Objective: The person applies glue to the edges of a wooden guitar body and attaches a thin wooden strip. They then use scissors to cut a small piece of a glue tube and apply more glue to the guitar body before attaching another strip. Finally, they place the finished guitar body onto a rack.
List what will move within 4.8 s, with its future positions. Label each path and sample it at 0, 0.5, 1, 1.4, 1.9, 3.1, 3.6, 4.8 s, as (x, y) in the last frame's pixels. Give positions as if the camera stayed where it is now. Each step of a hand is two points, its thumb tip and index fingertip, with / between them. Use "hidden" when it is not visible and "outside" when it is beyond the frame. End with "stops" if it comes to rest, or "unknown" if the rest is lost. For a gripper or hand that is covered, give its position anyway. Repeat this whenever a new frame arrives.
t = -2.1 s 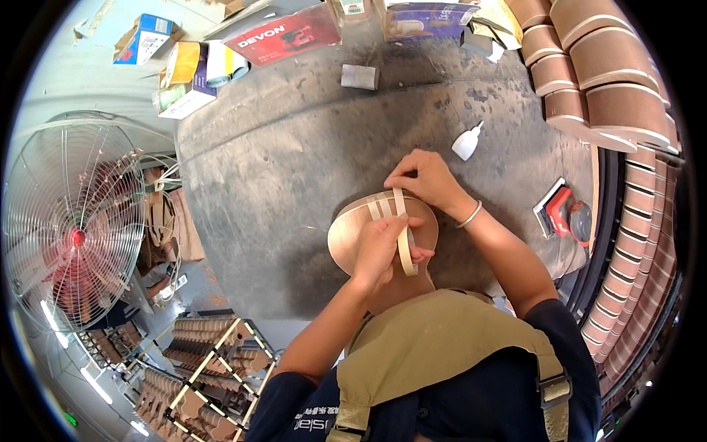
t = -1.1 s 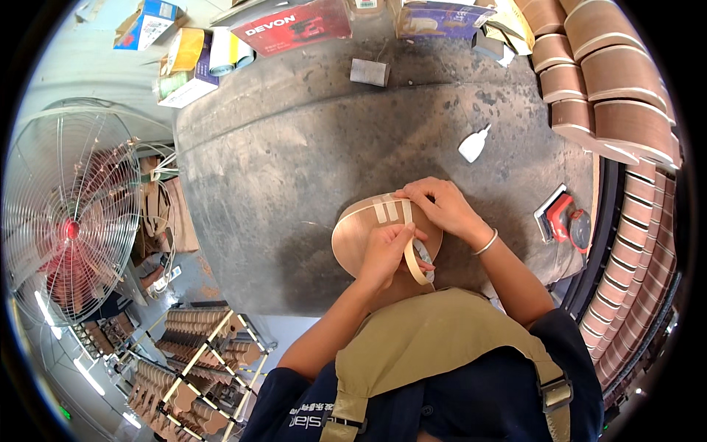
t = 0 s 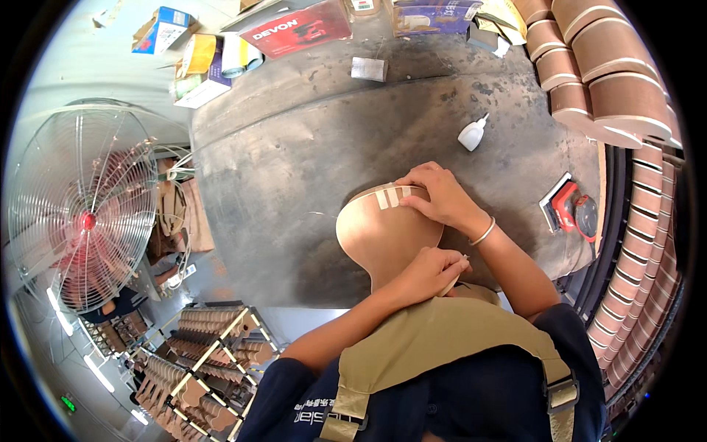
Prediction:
roll of masking tape: (450, 282) (419, 281) (411, 284) (406, 270) (383, 240) (391, 254) (392, 252) (381, 302)
left hand: (464, 259)/(466, 271) (421, 265)/(431, 253) (412, 263)/(421, 249) (403, 247)/(412, 240) (385, 203)/(402, 210) (394, 222)/(409, 232) (394, 220)/(410, 229) (384, 274)/(395, 260)
right hand: (405, 206)/(402, 184) (422, 237)/(421, 226) (409, 256)/(406, 251) (394, 212)/(389, 210) (370, 179)/(371, 178) (382, 197)/(380, 196) (383, 209)/(379, 197) (439, 202)/(463, 157)

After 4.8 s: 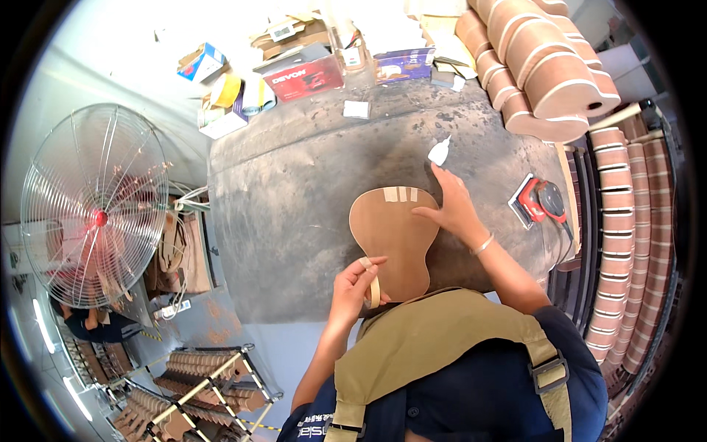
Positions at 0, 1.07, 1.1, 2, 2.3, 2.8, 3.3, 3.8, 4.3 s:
wooden guitar body with tape strips: (394, 239) (394, 239) (394, 239) (383, 229) (363, 231) (334, 239) (335, 234) (332, 237) (327, 240)
roll of masking tape: (373, 288) (464, 166) (463, 160) (454, 158) stops
left hand: (374, 265)/(383, 257) (352, 228)/(321, 220) (346, 224)/(319, 218) (364, 257)/(328, 221) (341, 255)/(304, 227) (318, 264)/(278, 238) (318, 267)/(289, 242) (311, 282)/(321, 269) (313, 284)/(334, 269)
right hand: (417, 209)/(432, 168) (466, 181)/(468, 178) (464, 176)/(466, 171) (428, 239)/(444, 185) (411, 237)/(423, 185) (381, 243)/(390, 193) (376, 249)/(382, 194) (375, 251)/(379, 200) (372, 254)/(376, 204)

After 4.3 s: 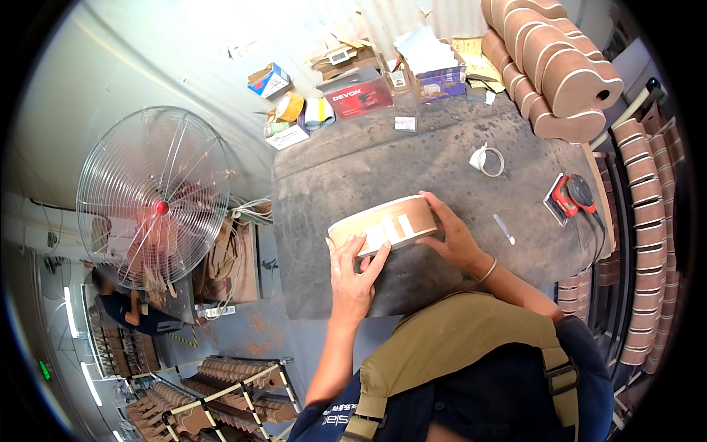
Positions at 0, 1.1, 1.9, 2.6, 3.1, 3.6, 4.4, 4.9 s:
wooden guitar body with tape strips: (382, 225) (380, 230) (394, 247) (397, 252) (386, 246) (413, 240) (446, 102) (458, 97)
left hand: (368, 263)/(388, 245) (376, 274)/(382, 252) (395, 270)/(378, 236) (406, 275)/(386, 238) (388, 288)/(356, 230) (369, 245)/(335, 217) (422, 280)/(412, 270) (435, 282)/(428, 267)
right hand: (421, 241)/(424, 194) (418, 245)/(422, 197) (415, 267)/(423, 205) (422, 267)/(427, 207) (414, 274)/(422, 208) (449, 262)/(446, 224) (468, 115)/(469, 84) (491, 129)/(498, 105)

